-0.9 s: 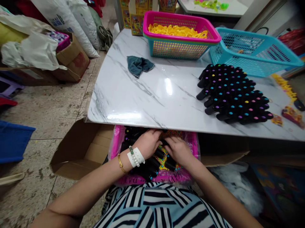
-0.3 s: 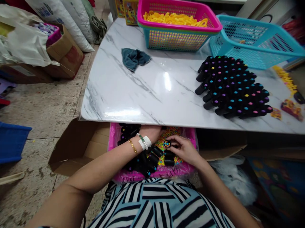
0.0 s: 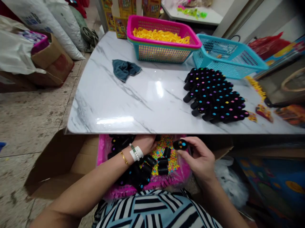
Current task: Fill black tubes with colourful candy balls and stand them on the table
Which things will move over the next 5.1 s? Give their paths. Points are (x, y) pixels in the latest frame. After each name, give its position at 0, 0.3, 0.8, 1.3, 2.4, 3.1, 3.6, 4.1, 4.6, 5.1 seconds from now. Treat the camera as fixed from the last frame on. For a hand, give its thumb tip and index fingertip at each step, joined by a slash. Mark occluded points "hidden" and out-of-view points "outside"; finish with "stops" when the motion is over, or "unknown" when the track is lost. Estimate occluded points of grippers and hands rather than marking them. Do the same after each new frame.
black tube with blue candy: (180, 145) (203, 122) (199, 116) stops
black tube with blue candy: (157, 137) (159, 140) (160, 148) hidden hidden (207, 128) (204, 121) stops
black tube with pink candy: hidden hidden hidden hidden hidden (157, 140) (169, 150) (164, 144) (165, 146) (167, 148)
left hand: (156, 141)/(158, 132) (157, 145)/(162, 135) (161, 148)/(163, 144) (152, 140)/(154, 132) (151, 138)/(153, 130) (155, 143)/(162, 136) (166, 153)/(174, 146) (162, 146)/(166, 140) (148, 134)/(156, 127) (151, 145)/(156, 139)
right hand: (180, 148)/(183, 140) (200, 125)/(206, 125) (165, 152)/(157, 143) (158, 147)/(155, 146) (157, 152)/(152, 148) (205, 131)/(212, 126) (201, 123)/(210, 122) (167, 151)/(166, 140) (154, 150)/(148, 148) (167, 152)/(166, 144)

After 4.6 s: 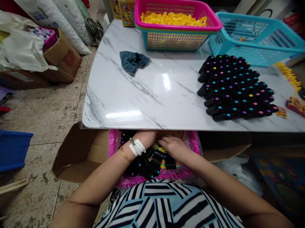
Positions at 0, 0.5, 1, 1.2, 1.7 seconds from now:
black tube with blue candy: (213, 110) (213, 110) (213, 110) (213, 110) (202, 106)
black tube with blue candy: (220, 117) (220, 117) (220, 117) (220, 117) (212, 108)
black tube with pink candy: (177, 142) (178, 144) (212, 120) (209, 115) (207, 114)
left hand: (158, 129)/(166, 122) (161, 140)/(166, 135) (183, 136)/(188, 131) (197, 121)/(196, 92) (206, 114)/(212, 83)
right hand: (164, 145)/(158, 143) (179, 148)/(177, 140) (212, 124)/(218, 119) (212, 122)/(221, 122) (203, 116)/(218, 106)

